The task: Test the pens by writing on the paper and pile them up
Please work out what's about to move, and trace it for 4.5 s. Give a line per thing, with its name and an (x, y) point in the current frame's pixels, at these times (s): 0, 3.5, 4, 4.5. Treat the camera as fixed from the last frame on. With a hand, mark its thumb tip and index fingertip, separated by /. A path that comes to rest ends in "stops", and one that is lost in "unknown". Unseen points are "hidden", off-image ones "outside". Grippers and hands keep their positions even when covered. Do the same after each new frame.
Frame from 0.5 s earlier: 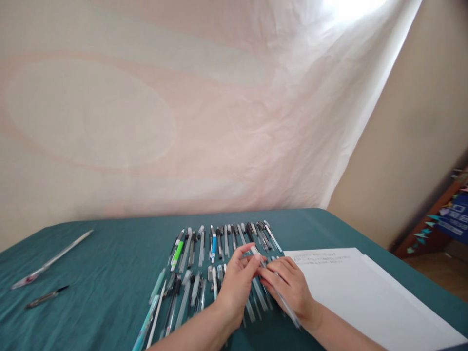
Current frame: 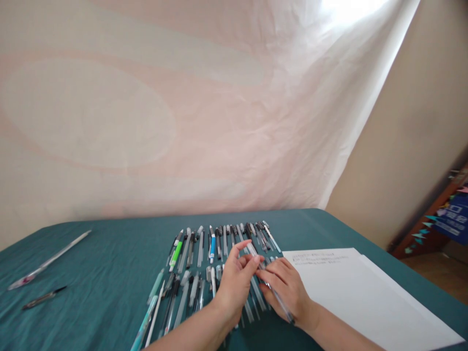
clear gray pen with dark end: (271, 285) (309, 226) stops
right hand: (264, 286)/(256, 276) (272, 237)/(272, 233) (273, 239)/(272, 239) (268, 232)/(263, 231)

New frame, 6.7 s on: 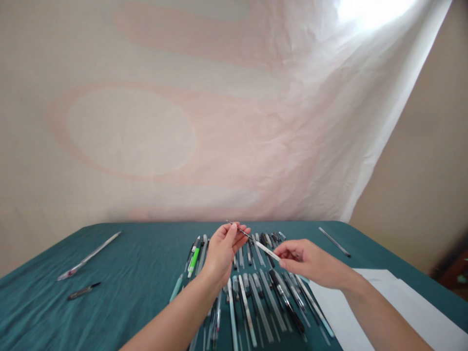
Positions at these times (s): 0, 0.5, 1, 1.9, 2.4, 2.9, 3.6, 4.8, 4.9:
white and mint pen: (275, 256) (272, 263) (271, 286) (272, 292) (268, 289) (274, 284) (276, 266) stops
small pen tip cone: hidden hidden hidden hidden (282, 235) (283, 249) (282, 258) stops
left hand: (238, 225)/(240, 226) (261, 245)/(265, 247) (270, 259)/(271, 264) (274, 266)/(275, 272) (275, 266)/(278, 272) (282, 271)/(285, 276) (280, 267)/(284, 266) stops
right hand: (282, 264)/(276, 265) (272, 258)/(268, 261) (298, 243)/(293, 236) (288, 241)/(284, 238) (285, 238)/(284, 239) (289, 252)/(286, 251) (286, 261)/(282, 260) (282, 262)/(282, 265) (281, 259)/(285, 267)

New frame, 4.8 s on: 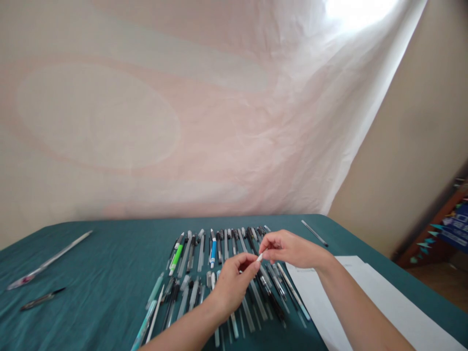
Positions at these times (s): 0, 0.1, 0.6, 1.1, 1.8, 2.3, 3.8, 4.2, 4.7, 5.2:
white and mint pen: (258, 260) (259, 261) (255, 257) (247, 275) (248, 272) (249, 270) (379, 258) (374, 262) stops
small pen tip cone: (263, 253) (263, 255) (260, 246) (253, 243) (250, 242) (250, 239) hidden hidden hidden hidden
left hand: (260, 261)/(265, 261) (261, 262)/(266, 262) (259, 257)/(262, 261) (252, 251)/(258, 255) (252, 251)/(255, 256) (254, 251)/(255, 254) outside/(308, 337) outside/(307, 337) stops
right hand: (264, 255)/(264, 258) (263, 253)/(267, 260) (264, 246)/(258, 246) (256, 243)/(249, 244) (253, 240)/(250, 243) (250, 238)/(247, 241) (356, 255)/(354, 253) (355, 260)/(356, 264) (357, 261)/(359, 269) (357, 261)/(359, 269)

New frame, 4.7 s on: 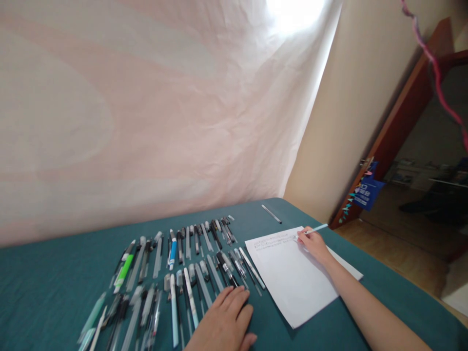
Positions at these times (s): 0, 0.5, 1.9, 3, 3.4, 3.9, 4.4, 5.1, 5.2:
white and mint pen: (311, 231) (310, 231) (312, 232) (232, 224) (239, 231) (214, 276) (229, 260) stops
clear pen cap: (231, 217) (231, 217) (231, 217) (225, 220) (223, 226) (186, 259) (186, 257) (187, 263) (188, 264)
left hand: (252, 341)/(257, 312) (252, 340)/(258, 311) (251, 338)/(258, 309) (241, 323)/(243, 303) (218, 274)/(221, 263) (197, 252)/(203, 253) (193, 251)/(199, 250) (201, 257)/(209, 261) (201, 257)/(210, 263)
right hand: (299, 233)/(301, 240) (299, 233)/(301, 239) (301, 233)/(302, 239) (233, 222)/(230, 218) (233, 229)/(231, 224) (206, 261)/(201, 252) (227, 246)/(213, 259) (224, 246)/(217, 260) (224, 247)/(217, 262)

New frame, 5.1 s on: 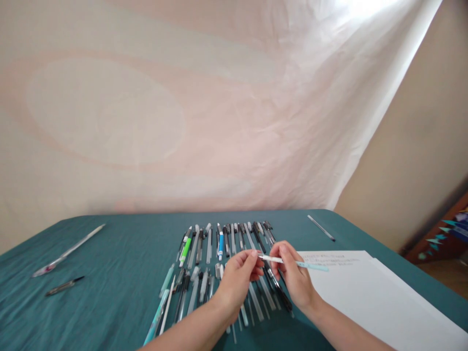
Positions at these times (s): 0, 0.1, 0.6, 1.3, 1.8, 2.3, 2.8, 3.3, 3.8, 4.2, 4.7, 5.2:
white and mint pen: (292, 263) (293, 263) (295, 267) (291, 260) (271, 242) (318, 223) (321, 226) stops
clear pen cap: (255, 254) (256, 256) (261, 260) (260, 253) (248, 239) (305, 212) (311, 217) stops
left hand: (258, 252)/(264, 258) (259, 252)/(264, 260) (261, 255)/(265, 258) (256, 249)/(260, 250) (239, 236)/(240, 235) (270, 283)/(271, 282) (270, 289)/(271, 286) stops
right hand: (282, 247)/(273, 259) (282, 248)/(273, 262) (280, 252)/(273, 266) (274, 248)/(268, 259) (284, 246)/(280, 248) (326, 231)/(324, 234) (331, 236)/(330, 239) (327, 234)/(327, 233) (284, 238)/(283, 236) (274, 236)/(274, 233) (276, 241)/(277, 235) (276, 243)/(279, 245)

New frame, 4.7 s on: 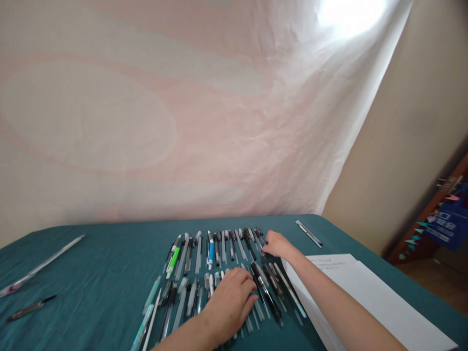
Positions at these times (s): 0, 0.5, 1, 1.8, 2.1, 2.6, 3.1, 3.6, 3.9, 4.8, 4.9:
translucent pen with black grip: (263, 244) (262, 244) (264, 240) (243, 265) (248, 264) (241, 263) (245, 270) (247, 269) (245, 269) stops
thin ink refill: hidden hidden hidden hidden hidden (202, 223) (208, 226) (208, 226) (209, 229) (212, 232) (218, 235)
left hand: (257, 297)/(259, 295) (257, 297)/(259, 295) (256, 297)/(261, 291) (240, 250)/(245, 254) (233, 241)/(239, 245) (196, 214)/(200, 214) (200, 216)/(206, 216) (201, 215)/(205, 215) (202, 217)/(206, 216) (206, 222)/(212, 222) (215, 228)/(221, 228)
right hand: (267, 248)/(267, 242) (266, 250)/(270, 252) (268, 247)/(269, 249) (249, 281)/(251, 279) (253, 272)/(255, 272) (255, 279)/(256, 279) (255, 281)/(256, 281) (257, 282)/(258, 281) (259, 284)/(258, 282) (257, 279)/(258, 280) (256, 279)/(255, 279)

